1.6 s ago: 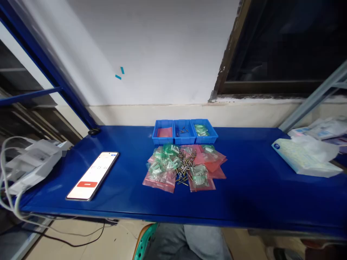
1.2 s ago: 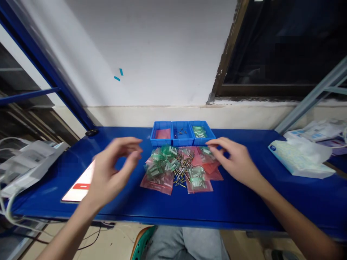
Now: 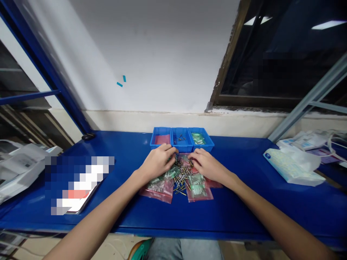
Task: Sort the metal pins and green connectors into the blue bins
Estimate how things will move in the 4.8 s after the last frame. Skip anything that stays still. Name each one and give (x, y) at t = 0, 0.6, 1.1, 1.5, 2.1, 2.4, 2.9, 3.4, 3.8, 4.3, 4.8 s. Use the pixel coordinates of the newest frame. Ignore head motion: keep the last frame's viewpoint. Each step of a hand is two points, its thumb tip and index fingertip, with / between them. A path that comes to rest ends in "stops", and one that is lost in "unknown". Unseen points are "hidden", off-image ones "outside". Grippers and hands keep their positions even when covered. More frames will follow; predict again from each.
metal pin: hidden hidden hidden hidden (184, 155) (186, 156) (185, 155) (186, 140) (181, 139) hidden hidden
left hand: (175, 156)/(178, 154) (177, 157)/(181, 158) (175, 155)/(181, 151) (182, 162)/(184, 158) (182, 158)/(183, 156) (183, 160)/(187, 156) (182, 157)/(184, 155) (171, 146)/(174, 140) (168, 153)/(169, 149) (172, 162)/(175, 153) (171, 155)/(175, 156)
right hand: (193, 160)/(189, 161) (194, 160)/(190, 162) (199, 157)/(194, 159) (192, 159)/(190, 161) (190, 157)/(187, 162) (188, 160)/(188, 166) (189, 156)/(186, 158) (190, 142)/(187, 144) (191, 154)/(190, 155) (187, 163)/(186, 167) (187, 163)/(188, 167)

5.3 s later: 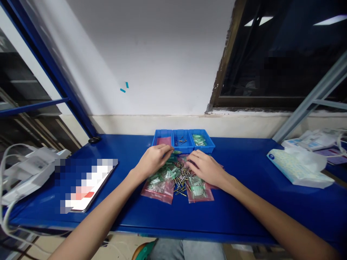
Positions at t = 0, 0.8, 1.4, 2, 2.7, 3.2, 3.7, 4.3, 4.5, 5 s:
small bag of green connectors: (175, 154) (184, 155) (185, 151) (188, 150) (188, 145) (187, 151) (191, 146) (198, 140) stops
left hand: (172, 152)/(174, 152) (181, 162)/(185, 151) (182, 158)/(188, 148) (182, 157)/(191, 146) (186, 158)/(190, 149) (183, 156)/(189, 147) (183, 158)/(190, 152) (182, 158)/(187, 156) (181, 156)/(186, 154) (173, 147)/(176, 145)
right hand: (188, 162)/(187, 164) (187, 157)/(189, 159) (189, 154)/(187, 157) (194, 152)/(190, 146) (192, 151)/(194, 154) (192, 152)/(190, 154) (196, 148)/(196, 142) (203, 141)/(201, 141) (200, 143)/(199, 140) (189, 159)/(185, 159)

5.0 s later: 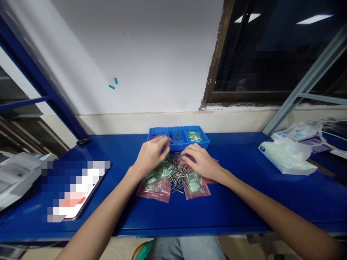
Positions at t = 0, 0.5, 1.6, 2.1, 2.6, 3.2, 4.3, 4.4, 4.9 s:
metal pin: hidden hidden hidden (180, 157) (180, 150) (182, 152) stops
left hand: (169, 144)/(172, 142) (176, 155)/(180, 152) (181, 161)/(180, 159) (180, 158)/(180, 158) (180, 148)/(179, 150) (180, 152)/(183, 148) (182, 154)/(185, 151) stops
right hand: (185, 155)/(182, 156) (184, 160)/(183, 163) (186, 160)/(184, 162) (185, 160)/(184, 163) (184, 156)/(182, 159) (186, 154)/(184, 157) stops

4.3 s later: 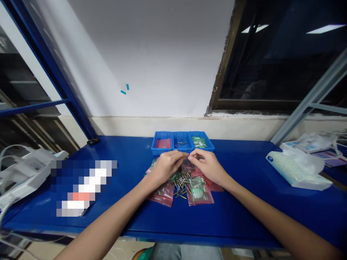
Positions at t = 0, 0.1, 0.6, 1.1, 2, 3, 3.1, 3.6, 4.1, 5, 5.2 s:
pink bag of small parts: hidden hidden hidden (185, 162) (190, 161) (193, 158) (195, 157) (194, 156) (190, 151) (192, 150) (194, 150)
metal pin: (188, 155) (188, 156) (188, 157) (182, 143) hidden hidden hidden hidden hidden hidden hidden
left hand: (186, 159)/(189, 156) (185, 159)/(188, 157) (186, 158)/(188, 157) (172, 147)/(174, 145) (184, 165)/(187, 164) (184, 164)/(186, 163) (184, 164)/(186, 162) (181, 160)/(187, 142) (181, 156)/(186, 151) (183, 162)/(190, 146) (183, 162)/(192, 149)
right hand: (189, 157)/(189, 160) (189, 158)/(189, 161) (190, 158)/(188, 161) (194, 148)/(192, 148) (198, 161)/(192, 156) (202, 152)/(194, 155) (205, 150)/(196, 153) (204, 147)/(198, 150) (195, 149)/(192, 144) (192, 154)/(191, 153) (192, 154)/(189, 151)

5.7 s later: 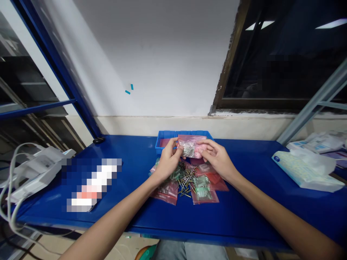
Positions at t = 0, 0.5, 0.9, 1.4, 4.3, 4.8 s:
pink bag of small parts: (191, 147) (193, 165) (195, 159) (172, 133) (172, 144) (172, 144)
left hand: (184, 146)/(185, 142) (191, 156)/(191, 158) (190, 150)/(197, 148) (163, 135)/(165, 130) (170, 145)/(173, 132) (170, 145)/(172, 132)
right hand: (199, 150)/(197, 143) (196, 155)/(191, 151) (200, 151)/(197, 145) (180, 131)/(178, 123) unknown

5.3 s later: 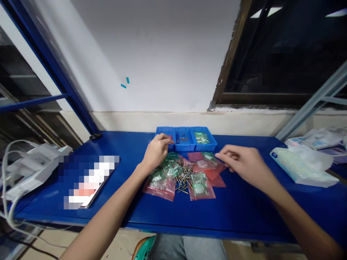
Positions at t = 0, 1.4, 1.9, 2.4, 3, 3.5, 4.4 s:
small bag of green connectors: (208, 156) (205, 152) (196, 154) (193, 153) (192, 152) (197, 149) (201, 137)
left hand: (166, 144)/(174, 144) (178, 149)/(183, 147) (187, 157)/(192, 151) (187, 154)/(190, 147) (188, 157)/(193, 145) (193, 161)/(197, 153) (186, 159)/(191, 156)
right hand: (217, 154)/(220, 160) (209, 148)/(204, 150) (201, 150)/(199, 144) (197, 155)/(200, 160) (199, 153)/(198, 152) (203, 149)/(202, 144) (205, 153)/(206, 153)

